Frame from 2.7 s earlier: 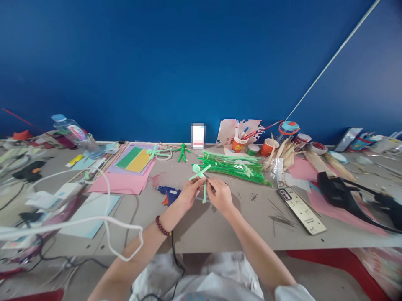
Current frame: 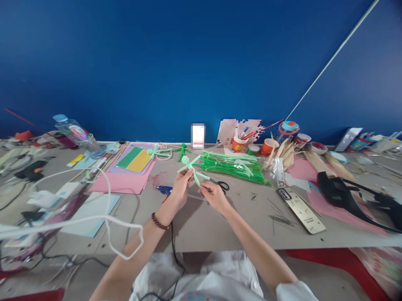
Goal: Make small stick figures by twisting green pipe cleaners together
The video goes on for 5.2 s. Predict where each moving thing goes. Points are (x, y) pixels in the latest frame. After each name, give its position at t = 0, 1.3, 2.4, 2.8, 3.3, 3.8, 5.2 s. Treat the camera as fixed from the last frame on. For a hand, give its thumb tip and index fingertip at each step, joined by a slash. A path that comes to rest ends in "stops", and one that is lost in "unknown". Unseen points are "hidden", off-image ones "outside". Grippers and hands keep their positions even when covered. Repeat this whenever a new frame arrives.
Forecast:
light green pipe cleaner stick figure: (192, 169) (199, 173) (207, 172) (207, 174) (203, 170) (203, 173) (209, 175)
left hand: (195, 170)/(193, 172) (201, 175)/(197, 175) (204, 179)/(205, 176) (208, 183)/(208, 177) (205, 179)/(204, 177) (207, 183)/(207, 176) (206, 184)/(206, 189)
right hand: (200, 188)/(196, 191) (203, 186)/(203, 178) (209, 181)/(207, 180) (210, 181)/(208, 182) (206, 184)/(203, 179) (209, 181)/(207, 182) (209, 180)/(208, 185)

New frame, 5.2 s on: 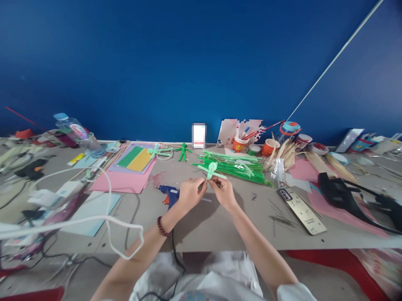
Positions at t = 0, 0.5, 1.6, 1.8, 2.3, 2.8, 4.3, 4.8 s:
light green pipe cleaner stick figure: (210, 175) (204, 176) (192, 171) (194, 172) (194, 171) (196, 172) (196, 171) (204, 170)
left hand: (206, 184)/(206, 189) (209, 181)/(209, 179) (202, 175)/(200, 173) (203, 177)/(200, 176) (202, 176)/(197, 175) (205, 178)/(199, 177) (200, 175)/(195, 173) (201, 175)/(199, 174)
right hand: (209, 180)/(209, 185) (209, 182)/(205, 183) (209, 180)/(207, 177) (206, 182)/(205, 177) (207, 181)/(204, 184) (207, 181)/(203, 184) (204, 183)/(201, 186) (203, 185)/(203, 175)

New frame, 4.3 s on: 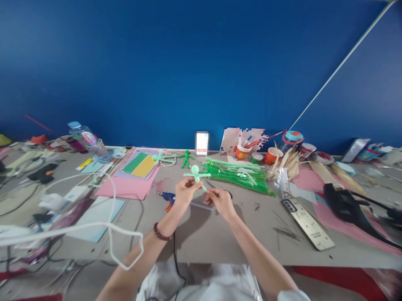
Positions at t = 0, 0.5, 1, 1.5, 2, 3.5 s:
light green pipe cleaner stick figure: (198, 178) (206, 178) (215, 181) (223, 180) (223, 179) (200, 179)
left hand: (203, 183)/(197, 181) (203, 183)/(201, 182) (207, 189)/(209, 189) (205, 191)/(207, 192) (206, 192)/(207, 194) (203, 180)/(205, 179)
right hand: (206, 190)/(203, 194) (205, 193)/(205, 182) (211, 186)/(210, 187) (217, 183)/(218, 184) (221, 180)/(220, 183) (227, 159)/(223, 158)

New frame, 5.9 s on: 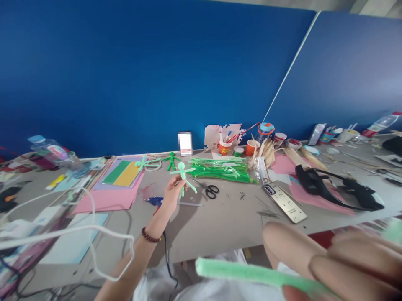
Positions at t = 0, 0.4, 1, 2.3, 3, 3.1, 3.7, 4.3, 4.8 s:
light green pipe cleaner stick figure: (184, 176) (182, 175) (181, 175) (178, 176) (180, 174) (180, 174) (177, 173) (171, 175) (170, 174)
long light green pipe cleaner: hidden (217, 182) (212, 174) (212, 170) (211, 171) (211, 172) (210, 178) (208, 182) (204, 185)
left hand: (187, 180)/(186, 177) (185, 179)/(184, 176) (185, 178)/(183, 174) (184, 180)/(179, 182) (184, 179)/(183, 178) (184, 180)/(182, 177) (181, 179)/(179, 178) (180, 178)/(176, 179) (178, 177)/(174, 178)

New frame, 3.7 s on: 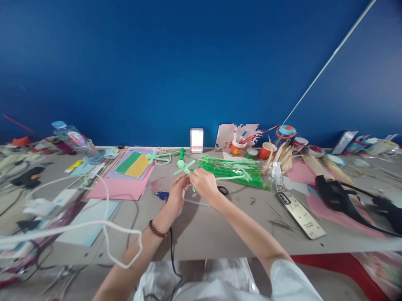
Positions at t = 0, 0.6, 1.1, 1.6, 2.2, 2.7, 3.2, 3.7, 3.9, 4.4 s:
long light green pipe cleaner: (219, 179) (217, 183) (213, 185) (214, 186) (207, 198) (204, 209) (210, 199) (216, 188) stops
left hand: (190, 177)/(188, 176) (189, 175)/(185, 175) (187, 174)/(183, 174) (187, 174)/(182, 171) (187, 173)/(183, 170) (185, 172)/(185, 169) (187, 172)/(187, 173) (187, 172)/(188, 173) (187, 172)/(189, 172) (188, 174)/(189, 178)
right hand: (192, 177)/(193, 180) (190, 178)/(188, 177) (188, 178)/(186, 180) (190, 175)/(186, 177) stops

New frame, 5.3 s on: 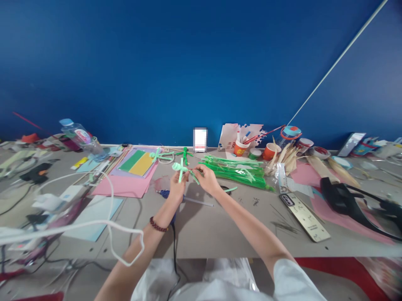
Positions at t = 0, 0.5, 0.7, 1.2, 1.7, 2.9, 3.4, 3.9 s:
long light green pipe cleaner: (225, 191) (214, 205) (217, 208) (215, 200) (213, 203) (220, 191) (220, 193) hidden

